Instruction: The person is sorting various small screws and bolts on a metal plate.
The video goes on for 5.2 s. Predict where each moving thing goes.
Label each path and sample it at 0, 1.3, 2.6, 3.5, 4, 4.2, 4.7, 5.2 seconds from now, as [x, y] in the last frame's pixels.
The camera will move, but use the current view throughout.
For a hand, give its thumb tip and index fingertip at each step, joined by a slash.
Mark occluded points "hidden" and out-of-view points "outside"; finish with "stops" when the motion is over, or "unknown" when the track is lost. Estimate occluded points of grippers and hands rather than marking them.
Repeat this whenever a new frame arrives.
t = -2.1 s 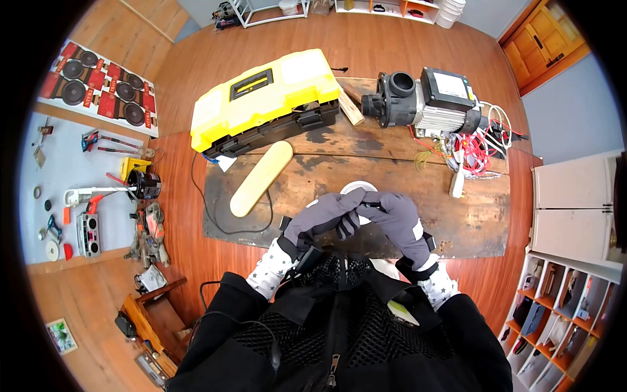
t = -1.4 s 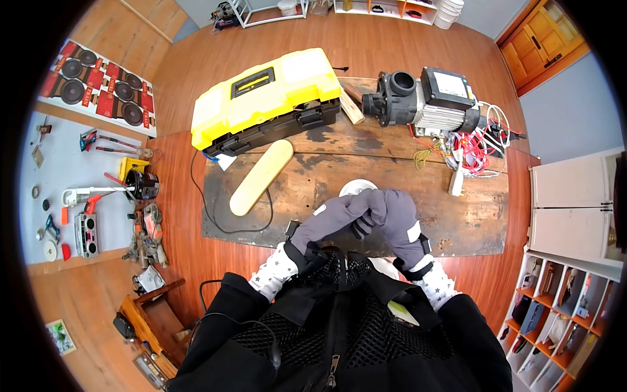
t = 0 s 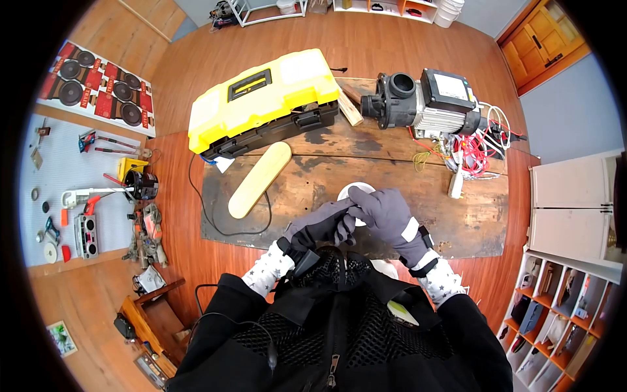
left hand: [348, 196]/[356, 219] [351, 191]/[352, 216] [367, 206]/[357, 208] [344, 194]/[358, 203] [344, 198]/[351, 221] [344, 201]/[351, 224] [352, 196]/[354, 216] [362, 208]/[357, 224]
right hand: [352, 209]/[356, 194] [360, 210]/[363, 185] [370, 192]/[365, 217] [363, 214]/[365, 196] [353, 218]/[354, 198] [351, 219]/[354, 201] [350, 216]/[359, 219] [363, 207]/[367, 222]

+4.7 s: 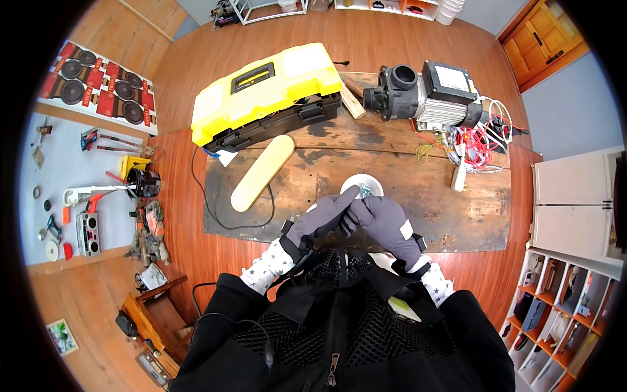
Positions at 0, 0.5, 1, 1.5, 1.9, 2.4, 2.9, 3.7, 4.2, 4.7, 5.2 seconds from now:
left hand: [356, 186]/[357, 207] [366, 198]/[361, 215] [370, 198]/[359, 211] [373, 197]/[372, 219] [368, 197]/[368, 216] [357, 185]/[357, 205] [360, 190]/[357, 210] [361, 185]/[363, 198] stops
right hand: [354, 206]/[363, 210] [367, 197]/[370, 213] [373, 193]/[366, 213] [373, 209]/[359, 209] [370, 203]/[366, 223] [360, 200]/[365, 194] [356, 201]/[359, 199] [362, 201]/[362, 191] [360, 205]/[363, 195] stops

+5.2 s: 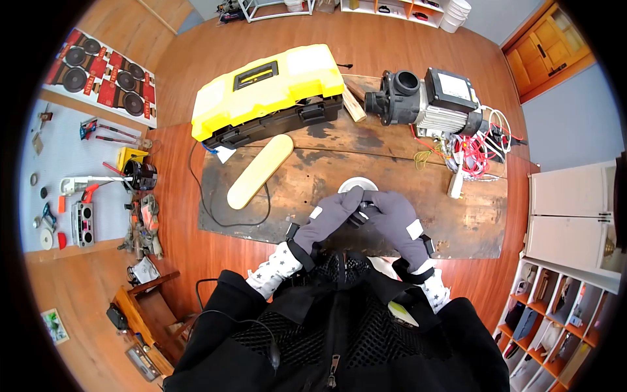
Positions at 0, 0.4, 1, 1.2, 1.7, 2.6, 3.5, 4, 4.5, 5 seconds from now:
right hand: [358, 210]/[361, 197] [358, 211]/[359, 194] [362, 208]/[361, 194] [362, 205]/[365, 189] [364, 205]/[364, 190] [364, 204]/[366, 192] [360, 205]/[369, 200] [358, 207]/[362, 202] [369, 217]/[363, 202] [373, 211]/[369, 199]

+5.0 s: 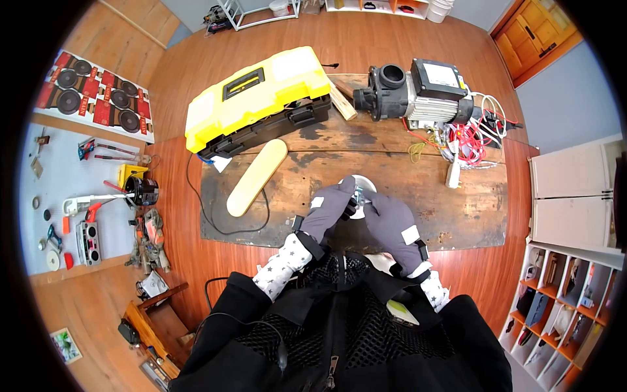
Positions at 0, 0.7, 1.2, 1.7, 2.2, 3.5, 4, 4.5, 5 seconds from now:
left hand: [352, 177]/[351, 200] [354, 174]/[354, 196] [356, 176]/[356, 195] [359, 175]/[363, 188] [358, 176]/[362, 189] [336, 187]/[331, 197] [340, 195]/[336, 212] stops
right hand: [369, 208]/[365, 196] [365, 202]/[367, 190] [363, 193]/[367, 180] [360, 196]/[364, 191] [361, 201]/[366, 189] [378, 198]/[381, 203] [371, 196]/[374, 209] [371, 197]/[375, 214] [373, 198]/[371, 207]

